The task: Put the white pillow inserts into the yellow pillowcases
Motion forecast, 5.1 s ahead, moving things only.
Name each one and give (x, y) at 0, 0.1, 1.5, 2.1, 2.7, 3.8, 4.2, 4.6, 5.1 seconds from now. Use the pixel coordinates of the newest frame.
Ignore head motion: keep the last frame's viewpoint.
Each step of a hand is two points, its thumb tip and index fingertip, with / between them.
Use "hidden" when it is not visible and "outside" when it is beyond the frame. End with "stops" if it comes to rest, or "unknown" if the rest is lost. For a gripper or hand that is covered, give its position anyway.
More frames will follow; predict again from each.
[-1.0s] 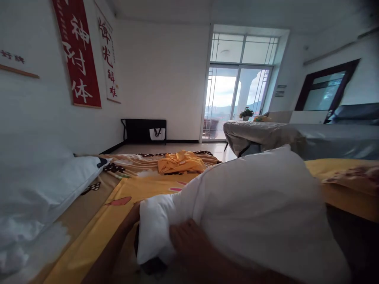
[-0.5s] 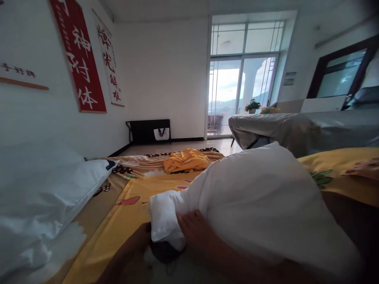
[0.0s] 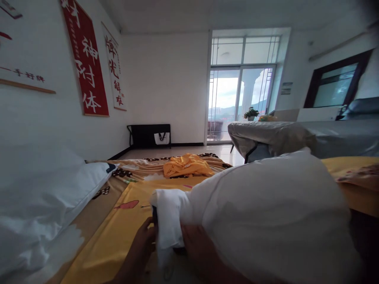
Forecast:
white pillow insert: (261, 215) (260, 215) (251, 211) (250, 213) (256, 217) (252, 214) (252, 215) (254, 215) (247, 203)
right hand: (185, 239)/(177, 224) (191, 227)/(182, 214) (205, 206)/(201, 198) (201, 221)/(194, 197) (200, 222)/(193, 196) (199, 223)/(191, 196) (201, 219)/(192, 205) (198, 221)/(185, 200) (208, 182)/(206, 180)

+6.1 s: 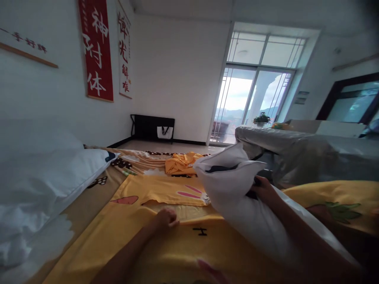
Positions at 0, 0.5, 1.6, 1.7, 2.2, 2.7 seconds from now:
white pillow insert: (261, 213) (275, 206) (216, 197) (208, 198) (219, 194) (222, 196)
yellow printed pillowcase: (169, 235) (180, 227) (139, 204) (131, 204) (113, 189) (118, 189)
left hand: (176, 221)/(173, 225) (187, 217)/(187, 222) (158, 194)/(164, 194) (158, 193)/(163, 195) (158, 188)/(160, 191) (161, 186)/(163, 189)
right hand: (243, 186)/(243, 183) (274, 181)/(273, 181) (196, 177)/(193, 181) (193, 177)/(188, 181) (175, 191)/(173, 194) (170, 194)/(169, 196)

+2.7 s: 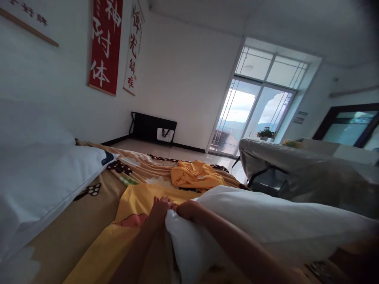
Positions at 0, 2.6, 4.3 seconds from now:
white pillow insert: (258, 230) (268, 243) (292, 265)
yellow printed pillowcase: (133, 241) (149, 221) (170, 260)
left hand: (172, 205)/(173, 209) (170, 259)/(172, 257) (186, 254)/(182, 254)
right hand: (183, 216)/(181, 218) (192, 198)/(190, 200) (220, 280)/(197, 250)

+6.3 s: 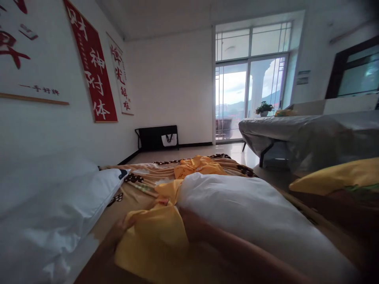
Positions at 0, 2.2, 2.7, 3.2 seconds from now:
yellow printed pillowcase: (154, 241) (158, 237) (170, 243) (171, 234)
left hand: (138, 215)/(139, 219) (202, 226)/(202, 225) unknown

